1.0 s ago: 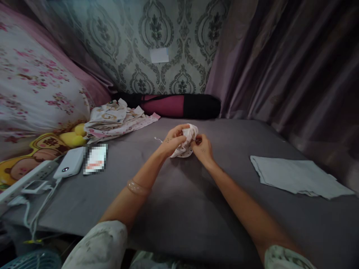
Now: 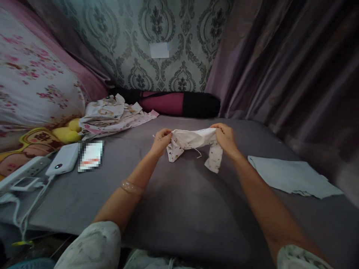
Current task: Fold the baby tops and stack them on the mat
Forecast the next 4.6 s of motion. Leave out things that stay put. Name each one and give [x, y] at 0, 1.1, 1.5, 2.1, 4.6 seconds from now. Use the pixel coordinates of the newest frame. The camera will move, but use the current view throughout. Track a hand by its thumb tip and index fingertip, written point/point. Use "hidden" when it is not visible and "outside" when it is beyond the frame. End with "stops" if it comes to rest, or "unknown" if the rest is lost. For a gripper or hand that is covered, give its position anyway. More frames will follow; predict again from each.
white baby top with hippo print: [194, 140] [193, 146] [192, 145] [184, 132] [186, 160]
left hand: [173, 134]/[175, 133] [174, 145]/[171, 139] [167, 137]/[165, 138] [148, 105]/[149, 105] [158, 122]/[157, 123]
right hand: [217, 131]/[209, 129] [209, 135]/[210, 141] [211, 134]/[210, 136] [216, 115]/[215, 117] [208, 128]/[210, 132]

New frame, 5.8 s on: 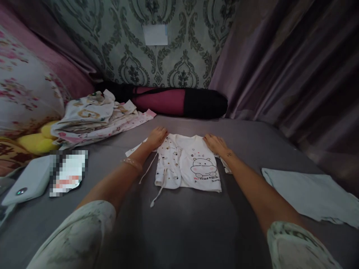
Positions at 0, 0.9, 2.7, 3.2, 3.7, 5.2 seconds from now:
right hand: [204, 139]/[205, 140] [200, 134]/[200, 135] [242, 145]/[239, 144] [232, 146]/[232, 142] [219, 147]/[221, 141] [188, 154]/[187, 156]

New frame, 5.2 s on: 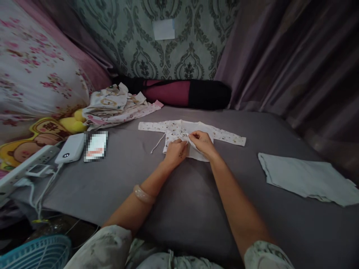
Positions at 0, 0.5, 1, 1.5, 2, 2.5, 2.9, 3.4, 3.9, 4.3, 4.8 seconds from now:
left hand: [186, 146]/[186, 149] [194, 165]/[189, 158] [167, 154]/[167, 146] [164, 151]/[166, 145] [166, 151]/[165, 149] [175, 137]/[180, 135] [172, 136]/[177, 134] [171, 136]/[175, 130] [182, 138]/[176, 131] [184, 136]/[181, 136] [184, 140]/[182, 141]
right hand: [189, 135]/[188, 138] [184, 143]/[185, 150] [210, 161]/[209, 152] [211, 159]/[210, 153] [209, 153]/[211, 156] [199, 144]/[202, 140] [187, 128]/[187, 130] [183, 132]/[185, 131] [189, 127]/[189, 127] [192, 127]/[189, 126] [192, 129]/[190, 129]

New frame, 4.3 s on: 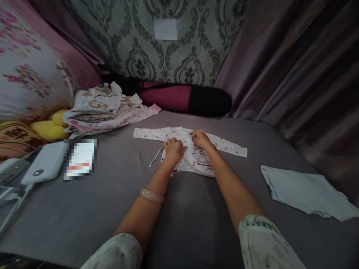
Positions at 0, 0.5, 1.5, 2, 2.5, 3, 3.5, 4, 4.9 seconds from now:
left hand: [186, 147]/[183, 146] [186, 151]/[183, 151] [171, 140]/[169, 140] [160, 153]/[155, 151] [150, 149]/[150, 150] [171, 143]/[168, 144] [170, 166]/[159, 164] [169, 150]/[162, 154] [196, 155]/[187, 144]
right hand: [194, 136]/[190, 134] [194, 138]/[192, 137] [180, 156]/[186, 146] [182, 153]/[186, 145] unknown

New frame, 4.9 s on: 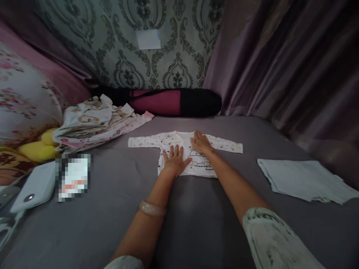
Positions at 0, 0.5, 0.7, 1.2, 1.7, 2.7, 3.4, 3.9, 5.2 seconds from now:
left hand: [191, 157]/[182, 148] [187, 152]/[179, 145] [187, 155]/[176, 145] [188, 155]/[175, 145] [189, 158]/[172, 145] [193, 167]/[182, 148] [161, 143]/[163, 139] [154, 144]/[158, 142] [192, 160]/[187, 149]
right hand: [191, 139]/[194, 134] [182, 132]/[183, 135] [176, 135]/[179, 137] [177, 134]/[175, 133] [171, 138]/[171, 132] [210, 142]/[210, 138] [191, 160]/[190, 150] [179, 168]/[179, 156] [214, 143]/[214, 138]

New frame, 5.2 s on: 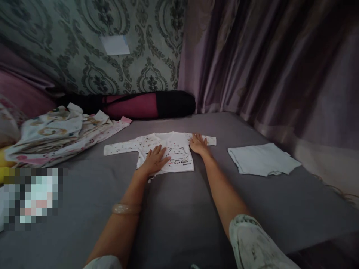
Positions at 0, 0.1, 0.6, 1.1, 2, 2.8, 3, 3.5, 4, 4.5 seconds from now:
left hand: [170, 157]/[166, 148] [170, 158]/[166, 149] [172, 143]/[171, 144] [187, 141]/[185, 135] [191, 145]/[187, 134] [160, 136]/[160, 133] [161, 135]/[163, 132] [162, 137]/[164, 137] [159, 143]/[161, 140] [159, 148]/[162, 141]
right hand: [191, 139]/[191, 135] [193, 140]/[192, 137] [213, 137]/[217, 138] [211, 136]/[212, 136] [196, 125]/[196, 125] [176, 135]/[173, 131] [168, 143]/[164, 139] [188, 134]/[186, 130] [182, 142]/[180, 136] [179, 140]/[179, 134]

